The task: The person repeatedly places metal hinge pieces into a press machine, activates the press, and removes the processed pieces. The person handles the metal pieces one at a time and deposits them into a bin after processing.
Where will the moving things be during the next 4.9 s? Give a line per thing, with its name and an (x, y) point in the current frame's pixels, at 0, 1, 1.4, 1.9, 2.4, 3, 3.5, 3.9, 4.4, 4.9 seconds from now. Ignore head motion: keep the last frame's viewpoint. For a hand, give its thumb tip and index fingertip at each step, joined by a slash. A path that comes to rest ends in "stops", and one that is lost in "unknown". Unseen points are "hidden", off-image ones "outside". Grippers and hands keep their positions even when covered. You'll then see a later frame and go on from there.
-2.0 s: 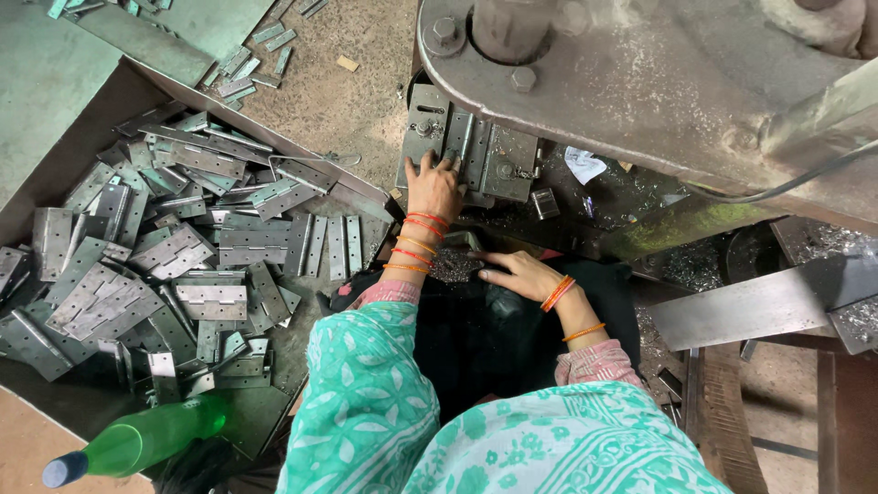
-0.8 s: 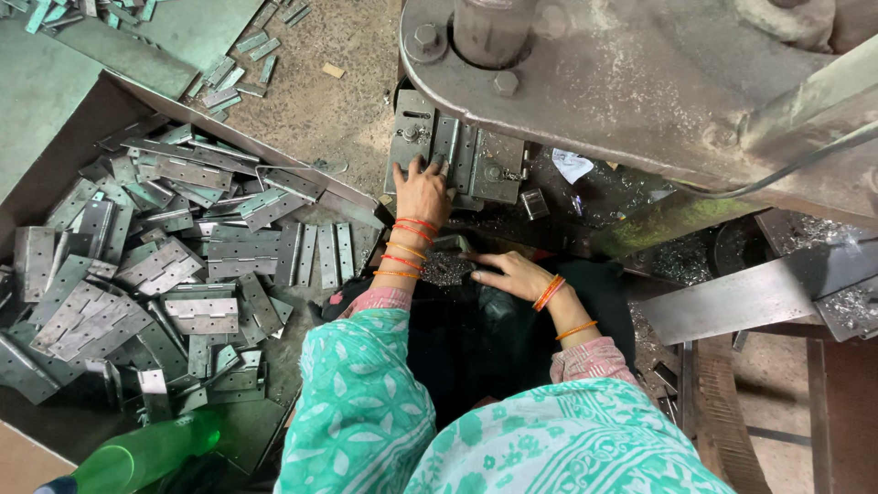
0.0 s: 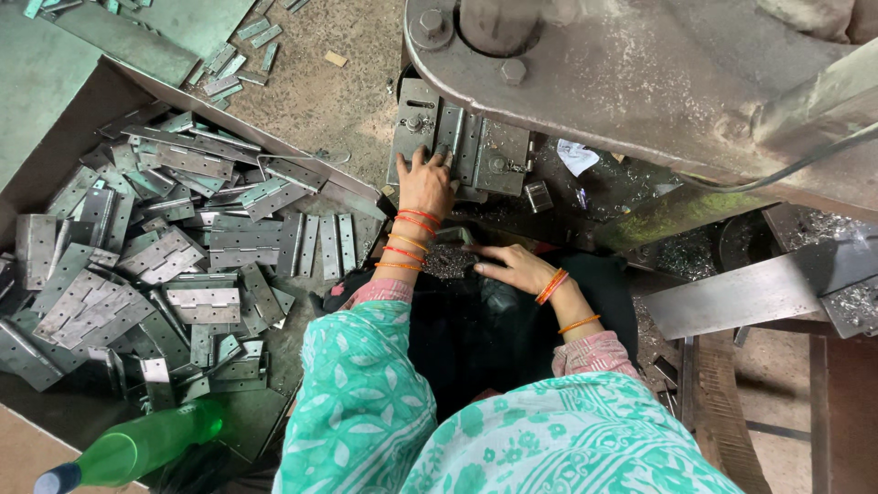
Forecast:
steel butt hinge: (458, 144) (457, 144) (447, 156) (444, 157) (447, 153) (450, 155) (450, 152) (452, 147) stops
right hand: (478, 271)/(466, 249) (477, 269)/(467, 250) (469, 273)/(462, 254) (466, 274)/(461, 255) (468, 273)/(461, 252) (471, 274)/(460, 252) (469, 273)/(462, 254) (474, 270)/(463, 251) (481, 309)/(478, 259) (479, 301)/(482, 254)

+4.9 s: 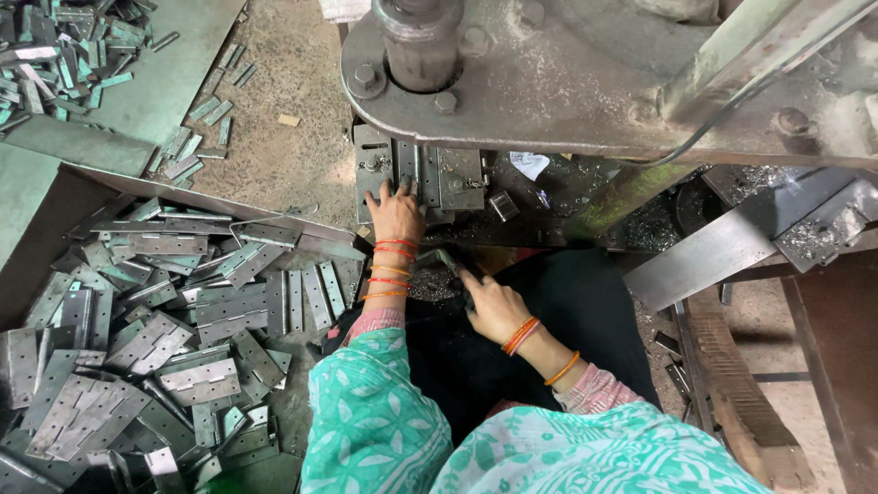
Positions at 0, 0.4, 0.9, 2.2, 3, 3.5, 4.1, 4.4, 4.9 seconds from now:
steel butt hinge: (417, 172) (417, 173) (421, 166) (413, 175) (402, 186) (403, 186) (399, 185) (412, 174) (416, 168)
bent metal lever with black wrapped grip: (462, 279) (463, 281) (462, 280) (458, 286) (447, 289) (460, 306) (466, 307) (467, 299) (467, 291)
left hand: (425, 209)/(413, 186) (424, 208)/(412, 196) (416, 203)/(417, 187) (418, 196)/(411, 184) (400, 197)/(394, 170) (401, 196)/(395, 171) (410, 190)/(402, 164) (416, 188)/(405, 165) (422, 188)/(410, 161)
right hand: (470, 312)/(462, 267) (466, 308)/(463, 264) (461, 308)/(463, 272) (457, 316)/(460, 288) (442, 324)/(445, 297) (454, 338)/(450, 303) (465, 342)/(460, 307) (466, 331)/(466, 294) (468, 327)/(468, 295)

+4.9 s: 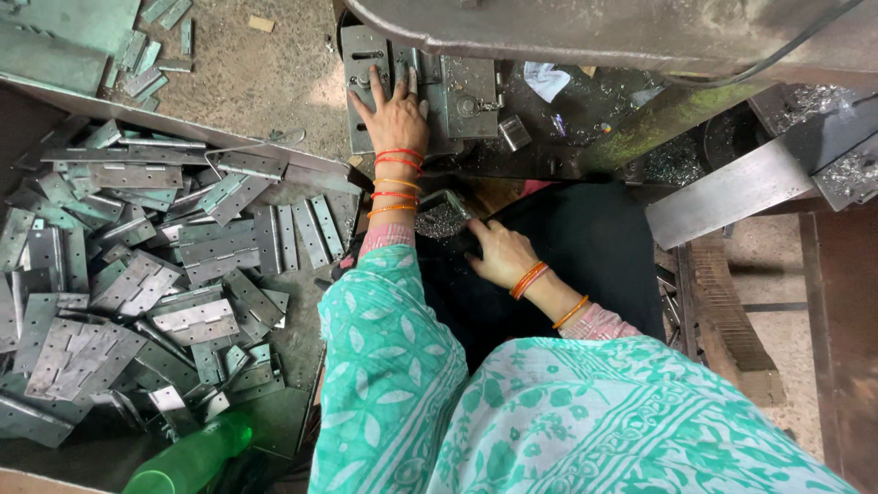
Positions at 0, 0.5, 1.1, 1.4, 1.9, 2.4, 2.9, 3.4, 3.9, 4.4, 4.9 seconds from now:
steel butt hinge: (416, 80) (403, 101) (396, 102) (405, 99) (415, 94) (406, 93) (410, 96) (413, 107) (415, 103) (429, 121) (512, 115)
bent metal lever with black wrapped grip: (472, 222) (457, 230) (467, 239) (458, 226) (463, 219) (461, 217) (481, 221) stops
left hand: (423, 104)/(408, 71) (409, 107)/(405, 79) (406, 104)/(397, 71) (410, 109)/(401, 82) (425, 126)/(411, 110) (414, 116)/(408, 104) (421, 139)/(408, 126) (421, 153)/(410, 145) (421, 140)/(413, 134) (420, 143)/(414, 128) (474, 113)/(476, 101)
right hand: (472, 260)/(473, 226) (456, 263)/(455, 231) (466, 273)/(458, 237) (459, 262)/(459, 229) (460, 255)/(461, 221) (461, 258)/(459, 214) (548, 341)/(521, 290) (706, 429)/(635, 418) (502, 210)/(490, 201) (543, 189)/(533, 177) (534, 124)/(543, 112)

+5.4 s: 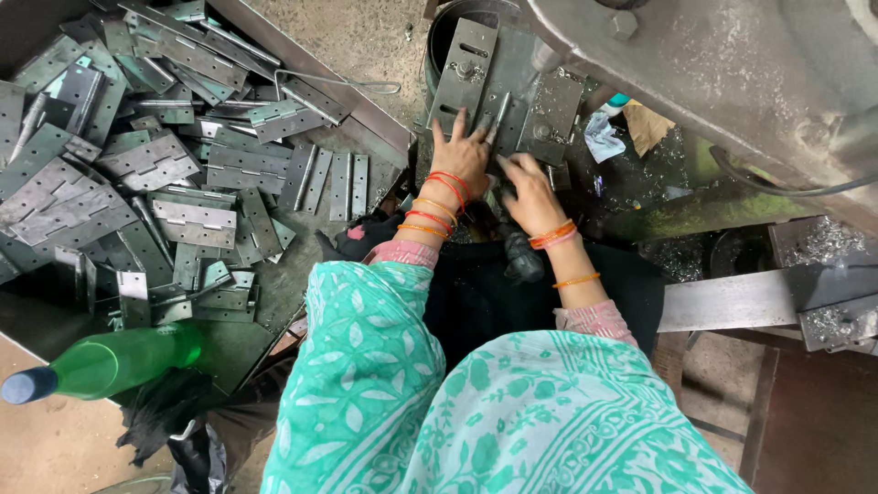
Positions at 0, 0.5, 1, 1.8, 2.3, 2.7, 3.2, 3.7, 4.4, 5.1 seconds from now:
steel butt hinge: (497, 126) (503, 111) (503, 112) (502, 112) (506, 109) (509, 105) (511, 104) (512, 87) (522, 76) (516, 73)
bent metal lever with black wrapped grip: (512, 236) (498, 248) (496, 223) (500, 227) (500, 243) (497, 252) (494, 257) (502, 246) (509, 226) (500, 228)
left hand: (489, 180)/(488, 134) (491, 152)/(493, 126) (490, 151)/(499, 110) (492, 155)/(499, 113) (492, 147)/(502, 114) (495, 145)/(497, 125) (504, 141)/(508, 107) (505, 110)/(506, 88) (510, 102)/(514, 89) (507, 112)/(507, 83)
right hand: (504, 194)/(500, 154) (485, 275)/(489, 240) (493, 247)/(502, 216) (492, 252)/(500, 223) (492, 264)/(502, 233) (493, 269)/(501, 240) (489, 275)/(492, 252) (497, 261)/(505, 234) (508, 242)/(513, 220) (500, 244)/(506, 216)

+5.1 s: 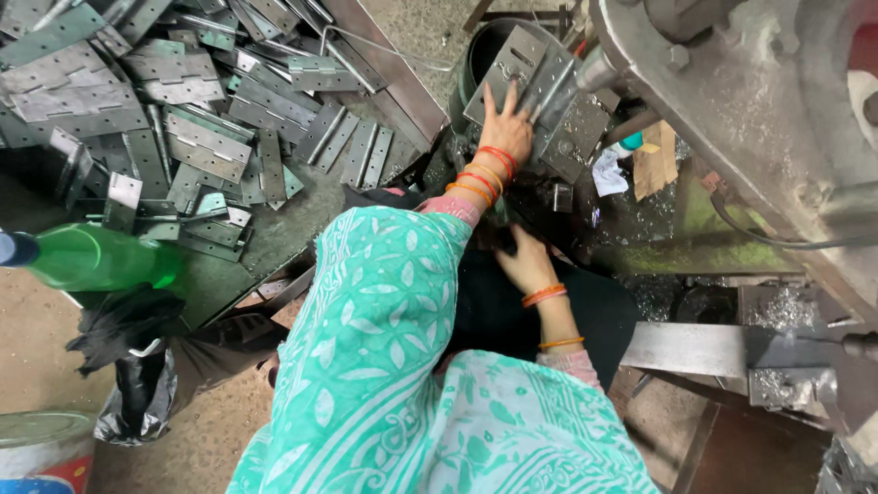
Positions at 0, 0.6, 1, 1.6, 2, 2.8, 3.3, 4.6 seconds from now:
steel butt hinge: (549, 95) (561, 82) (564, 75) (556, 81) (560, 81) (560, 81) (560, 81) hidden
steel butt hinge: (366, 154) (366, 154) (366, 154) (366, 154) (366, 154) (350, 148) (523, 133) (552, 96)
bent metal lever with black wrapped grip: (502, 232) (497, 253) (495, 253) (508, 239) (517, 232) (512, 232) (509, 237) (491, 263)
left hand: (529, 129)/(535, 104) (534, 114)/(535, 99) (540, 113)/(539, 99) (523, 117)/(519, 98) (376, 162)/(366, 146) (347, 158)/(328, 126) (490, 132)/(498, 94) (524, 160)/(522, 146)
right hand: (495, 250)/(507, 226) (485, 271)/(498, 248) (487, 269)/(495, 245) (494, 260)/(500, 231) (534, 245)/(513, 213) (526, 244)/(503, 214) (520, 247)/(502, 219) (476, 284)/(484, 258)

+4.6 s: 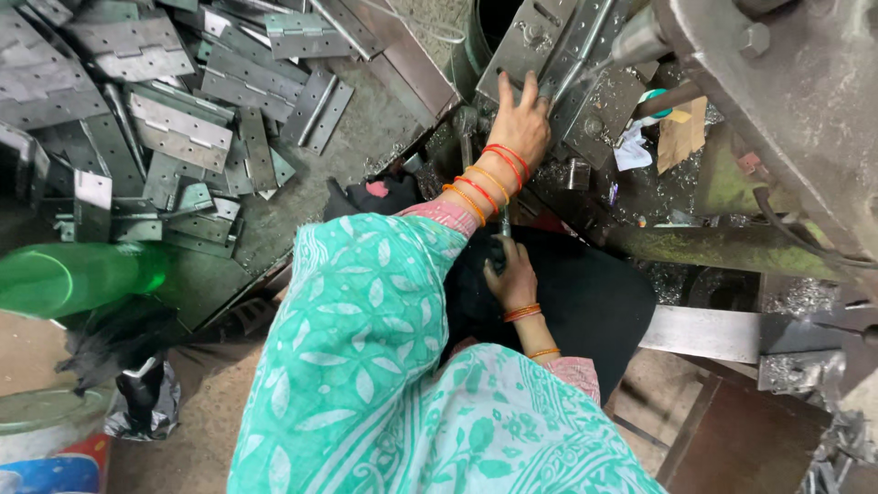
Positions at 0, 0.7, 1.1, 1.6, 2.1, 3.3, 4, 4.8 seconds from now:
steel butt hinge: (579, 62) (581, 37) (582, 40) (581, 56) (565, 75) (576, 66) (583, 44) (551, 112)
bent metal lever with black wrapped grip: (501, 243) (556, 236) (568, 246) (516, 237) (519, 219) (510, 234) (506, 236) (515, 219)
left hand: (540, 132)/(538, 115) (582, 133)/(567, 115) (588, 131)/(572, 113) (563, 120)/(559, 105) (540, 105)/(545, 81) (544, 108)/(552, 76) (555, 83)/(554, 63) (530, 137)/(524, 126)
right hand: (485, 264)/(494, 238) (544, 240)/(553, 226) (555, 254)/(563, 233) (508, 254)/(521, 227) (510, 238)/(526, 215) (497, 250)/(507, 225) (493, 258)/(503, 230) (508, 232)/(518, 208)

